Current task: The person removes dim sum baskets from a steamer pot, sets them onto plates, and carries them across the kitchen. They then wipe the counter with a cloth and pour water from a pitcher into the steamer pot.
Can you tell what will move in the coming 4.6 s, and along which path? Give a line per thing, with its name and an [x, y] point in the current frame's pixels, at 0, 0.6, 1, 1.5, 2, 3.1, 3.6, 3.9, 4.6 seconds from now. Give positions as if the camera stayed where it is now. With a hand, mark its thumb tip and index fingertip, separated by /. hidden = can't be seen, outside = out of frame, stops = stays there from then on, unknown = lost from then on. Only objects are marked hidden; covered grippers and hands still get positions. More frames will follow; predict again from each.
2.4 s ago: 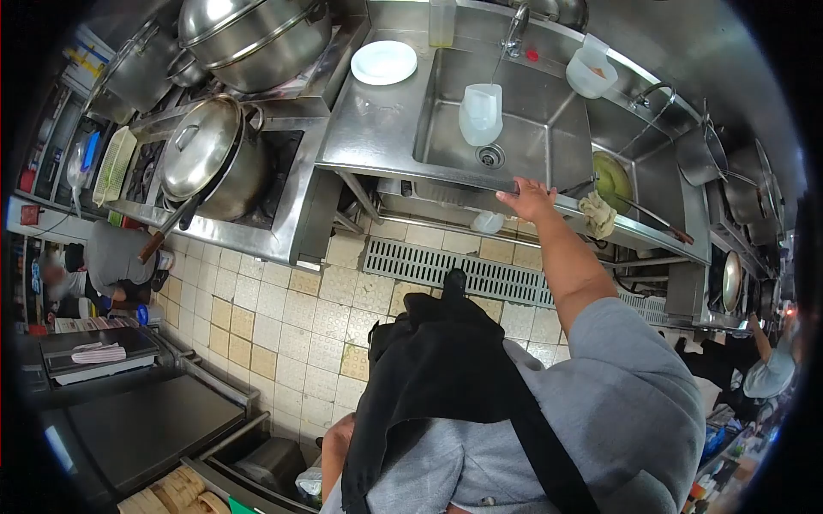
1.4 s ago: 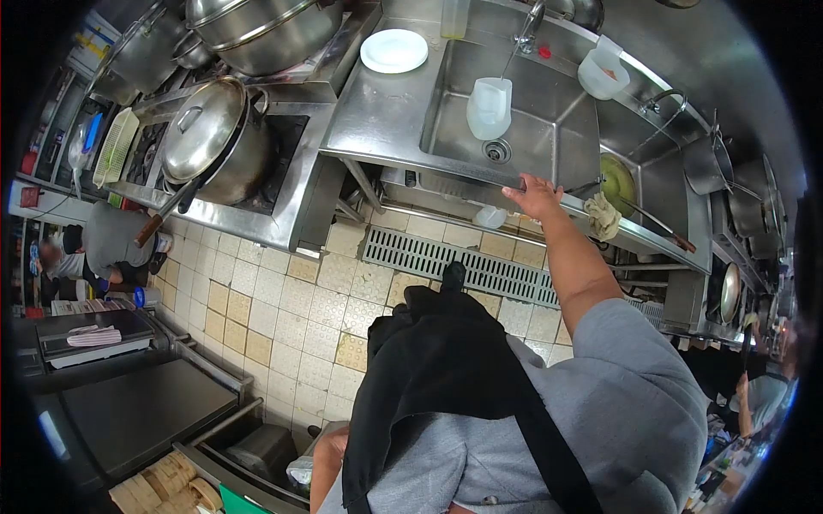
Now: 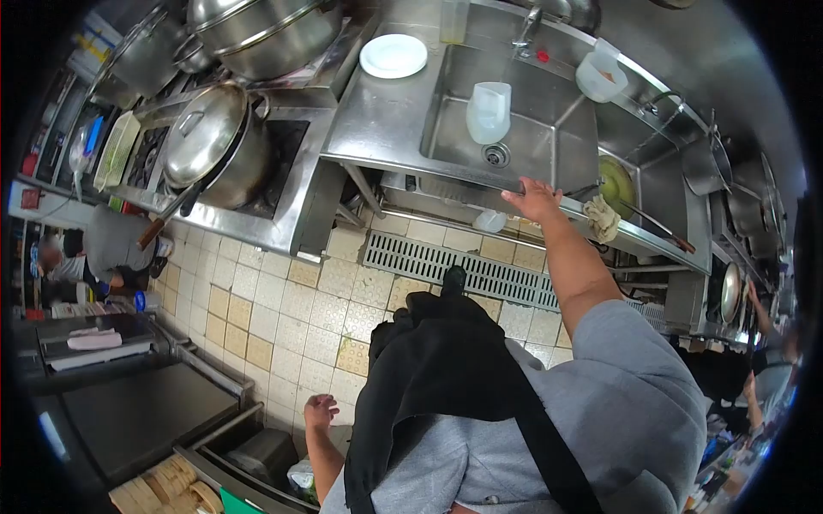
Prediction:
left hand: [330, 398]/[329, 397] [336, 399]/[333, 396] [338, 394]/[334, 392] [349, 386]/[364, 389] [360, 402]/[363, 406] [337, 382]/[337, 383] [347, 355]/[343, 354] [330, 274]/[326, 273] outside
right hand: [503, 194]/[523, 180] [504, 195]/[523, 181] [504, 195]/[524, 180] [504, 196]/[522, 180] [500, 308]/[509, 294] [511, 280]/[516, 286] [524, 183]/[521, 184] [504, 115]/[510, 117] [494, 109]/[497, 109]

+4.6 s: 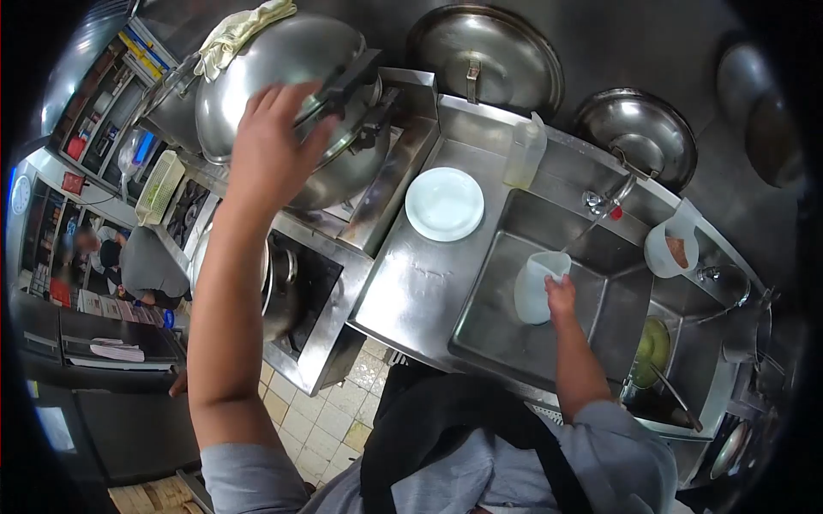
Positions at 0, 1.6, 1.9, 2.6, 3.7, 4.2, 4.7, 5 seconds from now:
red faucet knob: [615, 212] [615, 212] [615, 212] [615, 212] [600, 203] [601, 200] [603, 200] [595, 230]

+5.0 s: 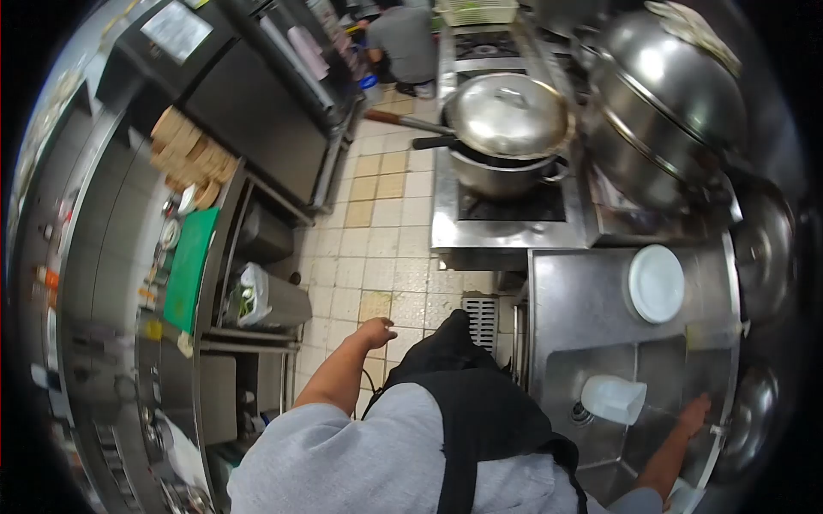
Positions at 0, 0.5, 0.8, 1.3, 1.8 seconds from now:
red faucet knob: [683, 424] [650, 431] hidden hidden hidden
left hand: [395, 337]/[390, 326] [341, 334]/[338, 329] [320, 300]/[319, 297] [311, 318]/[313, 320] [288, 241]/[287, 247]
right hand: [693, 400]/[702, 396] [598, 338]/[597, 335] [435, 273]/[444, 265] [386, 193]/[393, 194] [397, 167]/[401, 167]

